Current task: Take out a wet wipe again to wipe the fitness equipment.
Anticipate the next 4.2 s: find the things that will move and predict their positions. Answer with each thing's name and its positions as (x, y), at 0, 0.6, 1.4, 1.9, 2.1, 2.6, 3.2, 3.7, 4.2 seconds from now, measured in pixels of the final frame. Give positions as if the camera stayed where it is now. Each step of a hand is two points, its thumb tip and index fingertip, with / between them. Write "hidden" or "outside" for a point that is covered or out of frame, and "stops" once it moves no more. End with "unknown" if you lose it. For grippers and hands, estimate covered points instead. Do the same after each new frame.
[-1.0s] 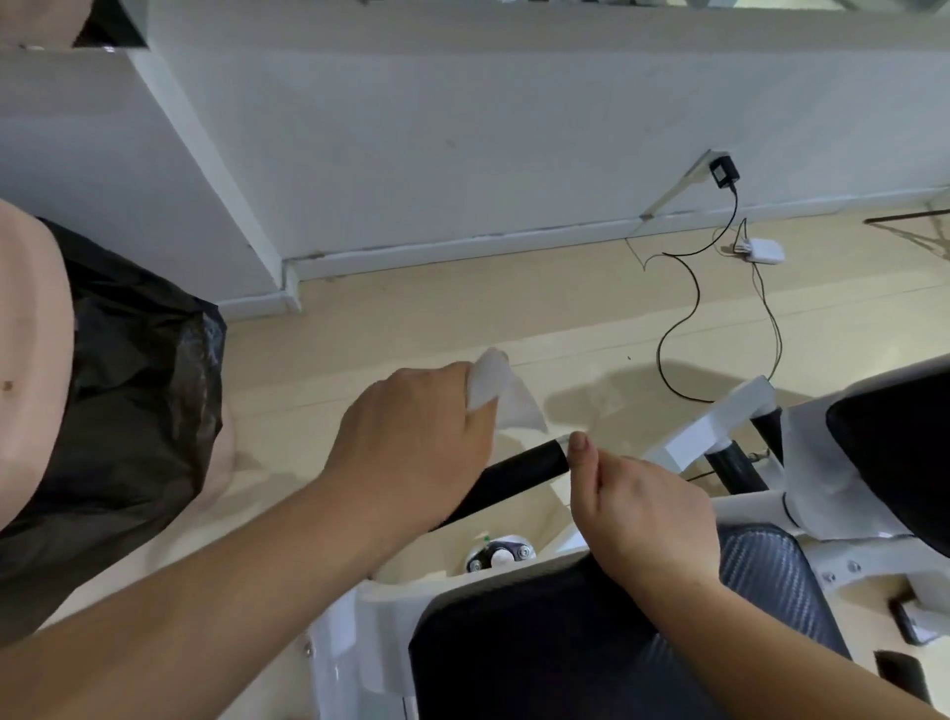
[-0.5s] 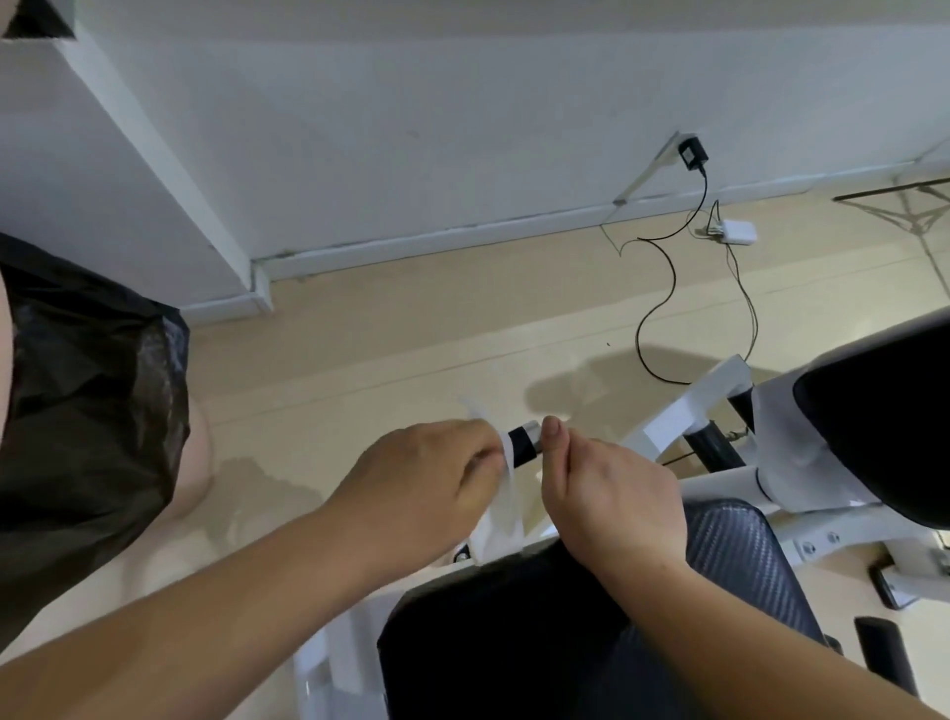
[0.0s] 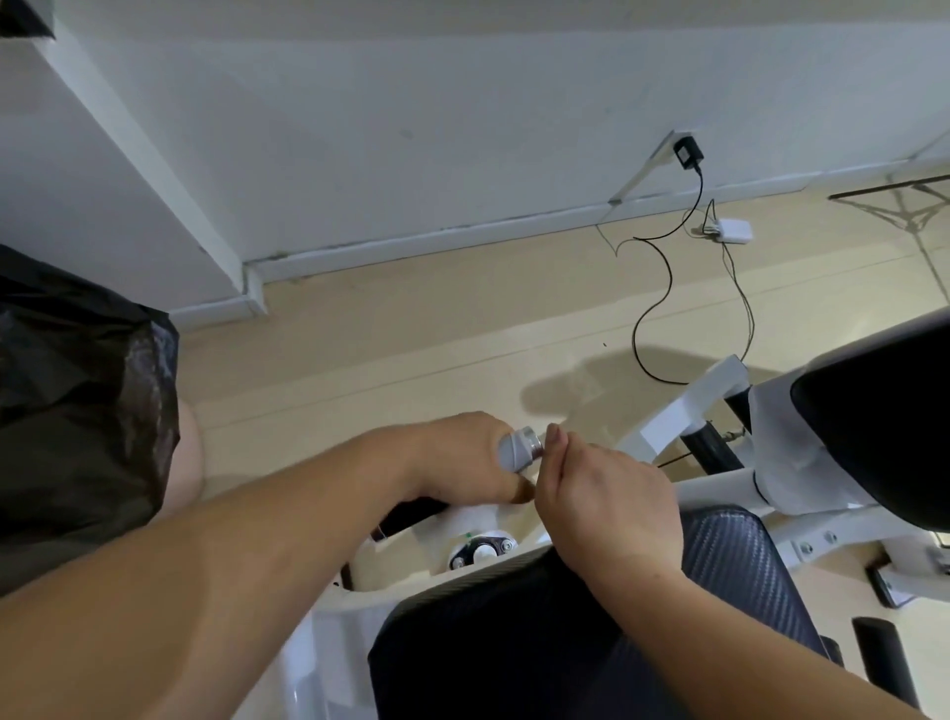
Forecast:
white wet wipe: (512, 451) (491, 463) (474, 469) (471, 474) (459, 476) (490, 434) (476, 432) (375, 443) (533, 409)
left hand: (535, 483)/(505, 471) (520, 497)/(498, 477) (439, 493)/(450, 459) (428, 522)/(436, 478) (493, 487)/(460, 492) (511, 437)/(492, 459) (486, 430)/(480, 474) (397, 429)/(361, 492) (530, 440)/(536, 394)
right hand: (558, 426)/(569, 483) (558, 424)/(566, 481) (548, 425)/(551, 471) (545, 424)/(546, 465) (546, 425)/(552, 470) (546, 427)/(558, 480) (546, 425)/(554, 472) (549, 422)/(556, 477) (559, 427)/(565, 484)

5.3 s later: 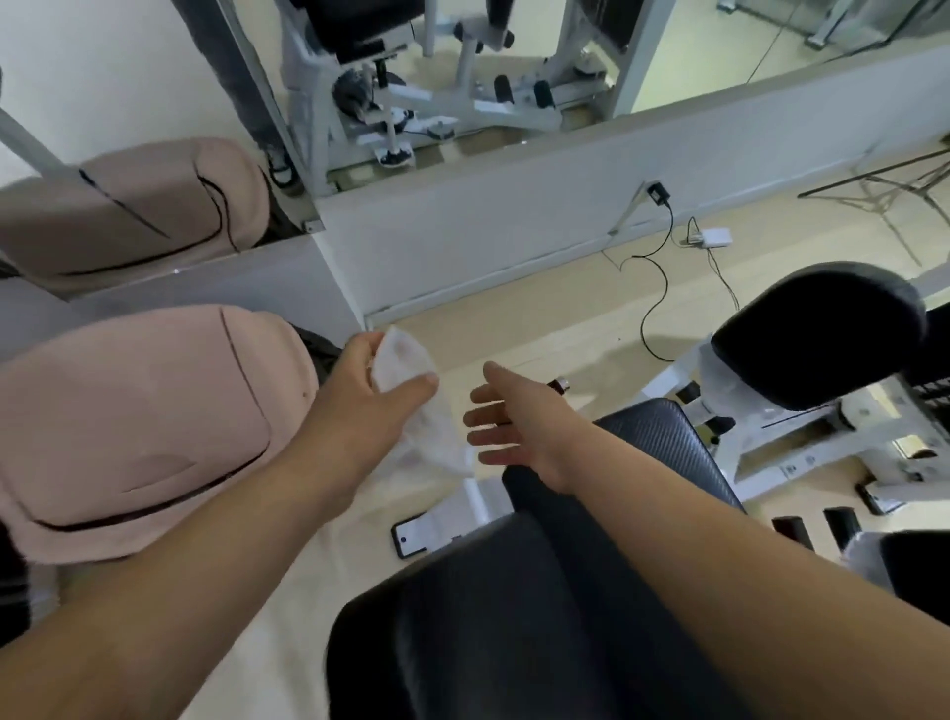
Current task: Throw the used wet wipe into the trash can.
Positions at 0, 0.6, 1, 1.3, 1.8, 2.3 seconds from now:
white wet wipe: (416, 404) outside outside outside (157, 483) hidden
left hand: (436, 360)/(408, 331) outside outside (10, 552)/outside (136, 505)/(164, 481) (152, 487)/(162, 484)
right hand: (485, 370)/(470, 403) (411, 717)/(379, 705) outside (13, 525)/outside (132, 467)/(116, 473) (160, 471)/(147, 475)

